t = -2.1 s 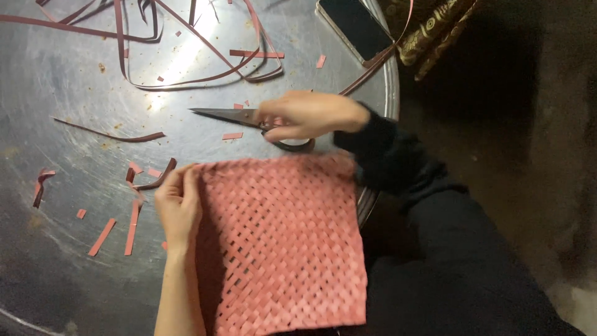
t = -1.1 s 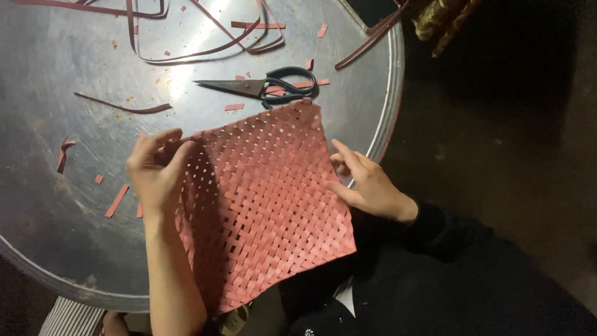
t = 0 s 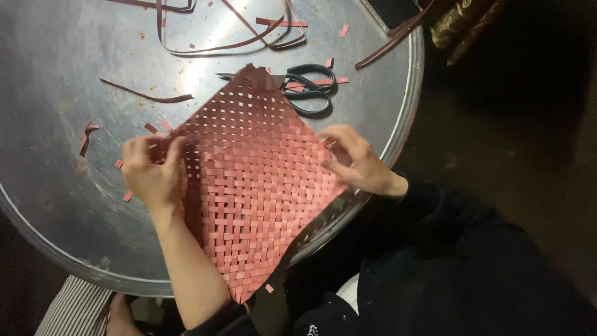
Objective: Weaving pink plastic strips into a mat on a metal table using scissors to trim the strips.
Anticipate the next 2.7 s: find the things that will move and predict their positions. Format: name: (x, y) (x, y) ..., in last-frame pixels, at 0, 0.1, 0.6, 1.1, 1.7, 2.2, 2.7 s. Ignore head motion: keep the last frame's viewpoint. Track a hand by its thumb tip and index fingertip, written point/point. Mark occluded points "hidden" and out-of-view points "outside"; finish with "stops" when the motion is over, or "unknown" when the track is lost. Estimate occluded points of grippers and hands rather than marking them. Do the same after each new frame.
pink woven mat: (250, 182) (240, 182) (80, 113) (96, 110) (81, 101) stops
pink plastic strip: hidden hidden hidden hidden (224, 3) (215, 181) (111, 103)
left hand: (184, 138)/(163, 141) (157, 136)/(147, 142) (24, 195)/(46, 199) (71, 179)/(54, 182) (192, 124)/(121, 107) (211, 165)/(199, 158) (77, 155)/(88, 171)
right hand: (316, 162)/(315, 132) (333, 149)/(330, 119) (288, 67)/(291, 67) (255, 10)/(256, 5) (227, 81)/(237, 85) (233, 175)/(250, 151) (256, 38)/outside

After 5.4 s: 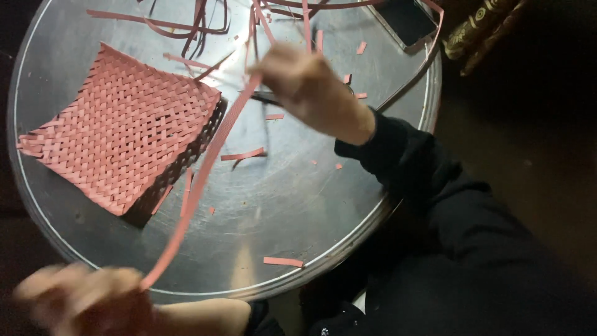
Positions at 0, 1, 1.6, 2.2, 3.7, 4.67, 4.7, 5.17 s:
black-handled scissors: (268, 98) (268, 98) (302, 101) (296, 217) (323, 91) (341, 77) stops
pink plastic strip: (203, 173) (205, 139) (136, 158) (178, 170) (124, 154) (245, 137) (268, 121) (272, 121)
left hand: (111, 284)/(78, 302) (216, 152)/(219, 151) (151, 160)/(152, 160) (163, 167)/(168, 159) (163, 166)/(154, 163) (255, 154)/(260, 149) (261, 156)/(270, 147) (227, 190)/(242, 186)
right hand: (264, 84)/(257, 81) (292, 72)/(297, 63) (340, 111)/(335, 104) (314, 244)/(317, 219) (321, 117)/(351, 106) (263, 123)/(255, 111) (256, 123)/(246, 115) (318, 20)/(308, 44)

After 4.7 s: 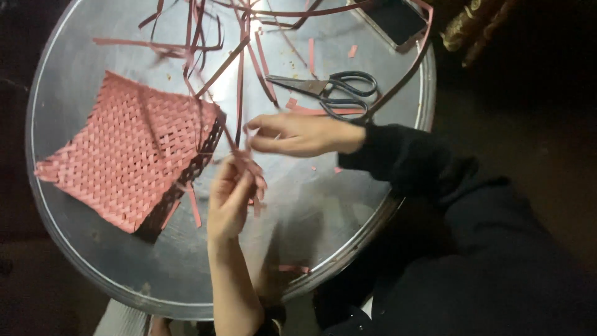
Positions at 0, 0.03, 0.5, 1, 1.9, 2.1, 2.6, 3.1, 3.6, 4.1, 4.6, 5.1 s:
black-handled scissors: (325, 90) (325, 90) (325, 90) (325, 90) (325, 90) (325, 90) (310, 89) (310, 90) (320, 96) (319, 94) (372, 90) (274, 231)
pink plastic strip: (238, 154) (259, 137) (261, 137) (265, 112) (278, 117) (279, 122) (167, 218) (172, 225) (168, 241) (98, 274) (111, 284) (126, 300)
left hand: (248, 170)/(253, 164) (254, 172)/(263, 162) (225, 206)/(239, 201) (185, 221)/(199, 216) (296, 176)/(258, 140) (273, 167)/(278, 164) (159, 181)/(171, 173) (153, 178)/(159, 167) (131, 199)/(136, 185) (53, 222)/(69, 220) (103, 221)/(111, 223) (111, 223)/(108, 232)
right hand: (253, 140)/(247, 128) (246, 140)/(238, 132) (295, 41)/(287, 63) outside/(355, 4) (287, 69)/(284, 95) (299, 69)/(289, 92) (299, 100)/(307, 86) (333, 101)/(325, 93) (330, 110)/(340, 98) (353, 104)/(349, 96) (378, 117)/(407, 91) (293, 242)/(297, 234)

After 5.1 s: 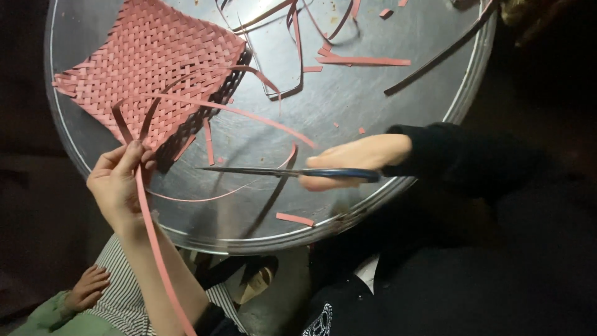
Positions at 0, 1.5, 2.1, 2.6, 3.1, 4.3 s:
black-handled scissors: (298, 173) (232, 147) (379, 10) (385, 14) stops
pink plastic strip: (146, 215) (162, 208) (94, 187) (258, 142) (336, 151) (319, 162)
pink plastic strip: hidden hidden hidden (181, 76) (291, 128) (295, 161)
left hand: (137, 140)/(133, 148) (175, 153)/(161, 156) (48, 231)/(59, 243) (163, 181)/(155, 187) (305, 203)/(303, 199) (325, 207)/(309, 182)
right hand: (315, 188)/(320, 181) (229, 164)/(272, 167) (381, 40)/(398, 26) (389, 45)/(408, 28) (355, 130)/(349, 123) (321, 174)/(313, 161)

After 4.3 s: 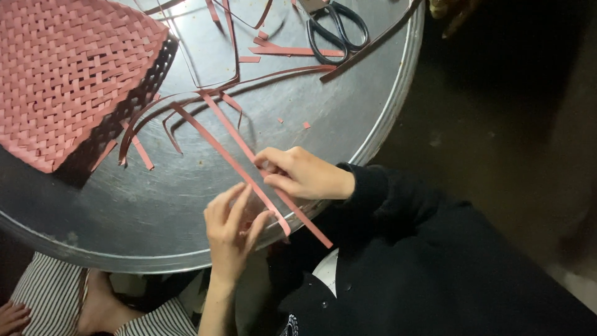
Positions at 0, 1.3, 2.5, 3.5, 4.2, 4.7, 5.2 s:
pink plastic strip: (261, 166) (242, 168) (219, 122) (220, 121) (217, 114) (210, 107) (204, 106)
pink plastic strip: (235, 166) (230, 164) (211, 118) (212, 118) (207, 112) (192, 102) (189, 111)
pink plastic strip: (224, 86) (207, 84) (214, 127) (226, 125) (221, 127) (224, 103) (112, 100)
pink plastic strip: (168, 103) (168, 103) (168, 103) (176, 39) (220, 59) (106, 64) (92, 78)
left hand: (272, 212)/(251, 188) (281, 201)/(260, 184) (247, 153)/(237, 144) (242, 153)/(233, 139) (228, 148)/(222, 135) (211, 149)/(206, 154) (176, 146)/(167, 134)
right hand: (264, 179)/(254, 166) (232, 80)/(235, 79) (233, 126)/(234, 121) (214, 60)/(222, 58) (272, 94)/(264, 82) (215, 187)/(217, 177) (209, 195)/(207, 185)

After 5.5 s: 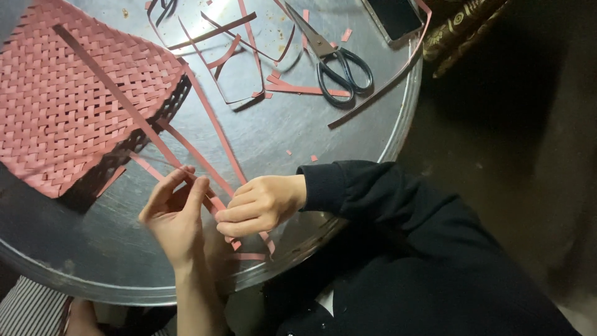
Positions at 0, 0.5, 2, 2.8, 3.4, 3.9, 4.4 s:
pink plastic strip: (229, 152) (226, 144) (250, 137) (253, 137) (253, 137) (253, 131) (253, 131)
pink plastic strip: (205, 166) (203, 161) (236, 134) (239, 137) (230, 139) (239, 129) (244, 133)
pink plastic strip: (205, 194) (156, 174) (191, 142) (198, 143) (214, 133) (219, 132) (204, 122)
pink plastic strip: (145, 126) (124, 130) (186, 150) (198, 154) (198, 140) (198, 148) (210, 134)
left hand: (208, 177)/(190, 169) (188, 183)/(172, 192) (229, 175)/(220, 172) (235, 177)/(229, 174) (241, 173)/(232, 159) (240, 176)/(232, 153) (241, 176)/(230, 150)
right hand: (226, 243)/(221, 230) (231, 198)/(222, 175) (231, 184)/(234, 185) (242, 198)/(248, 195) (245, 203)/(246, 191) (253, 200)/(250, 180) (254, 204)/(249, 183)

